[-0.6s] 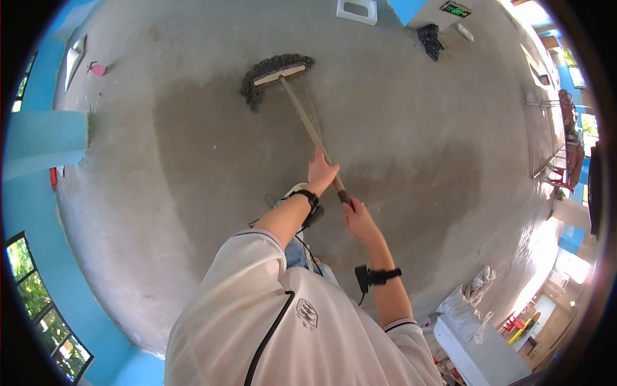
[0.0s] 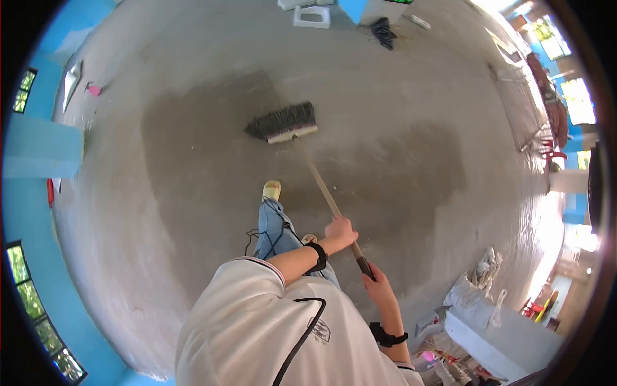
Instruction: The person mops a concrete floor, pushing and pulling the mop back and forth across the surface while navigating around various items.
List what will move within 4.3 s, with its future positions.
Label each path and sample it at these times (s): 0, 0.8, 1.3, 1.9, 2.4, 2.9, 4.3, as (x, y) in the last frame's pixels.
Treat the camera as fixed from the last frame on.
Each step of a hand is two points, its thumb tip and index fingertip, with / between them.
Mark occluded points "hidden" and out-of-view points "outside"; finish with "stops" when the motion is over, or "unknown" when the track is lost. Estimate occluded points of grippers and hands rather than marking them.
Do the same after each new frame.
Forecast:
wooden-handled string mop: (319, 180) (335, 175) (306, 82) (325, 84) (400, 179) (402, 183) (398, 115)
left hand: (352, 234)/(342, 223) (347, 234)/(344, 232) (324, 125)/(320, 126) (348, 124)/(336, 125) (424, 233)/(409, 225) (414, 243)/(403, 234) (414, 161)/(403, 160)
right hand: (364, 275)/(366, 266) (352, 277)/(359, 263) (332, 146)/(337, 133) (367, 139)/(363, 138) (441, 266)/(437, 263) (424, 275)/(422, 270) (445, 186)/(440, 186)

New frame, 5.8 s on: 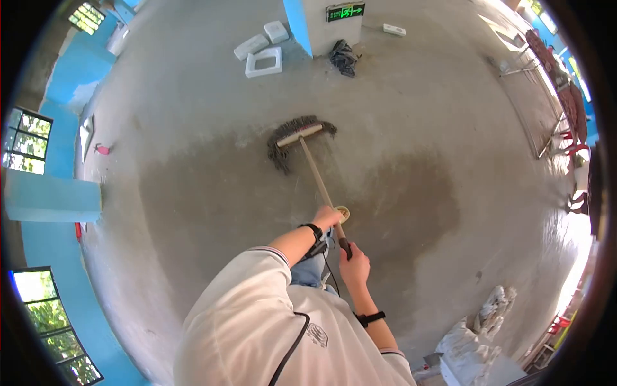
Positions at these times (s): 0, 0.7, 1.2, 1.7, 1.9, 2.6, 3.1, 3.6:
wooden-handled string mop: (317, 177) (326, 177) (390, 259) (390, 240) (380, 206) (376, 134) (452, 212) (455, 210)
left hand: (339, 219)/(334, 222) (353, 216)/(340, 213) (408, 301)/(397, 295) (397, 294)/(388, 287) (388, 263)/(378, 255) (397, 174)/(384, 176) (466, 254)/(455, 252) (458, 258)/(449, 255)
right hand: (343, 251)/(349, 245) (368, 256)/(365, 251) (420, 345)/(423, 337) (407, 331)/(411, 320) (402, 300)/(406, 288) (424, 192)/(418, 192) (487, 280)/(481, 281) (478, 284)/(478, 286)

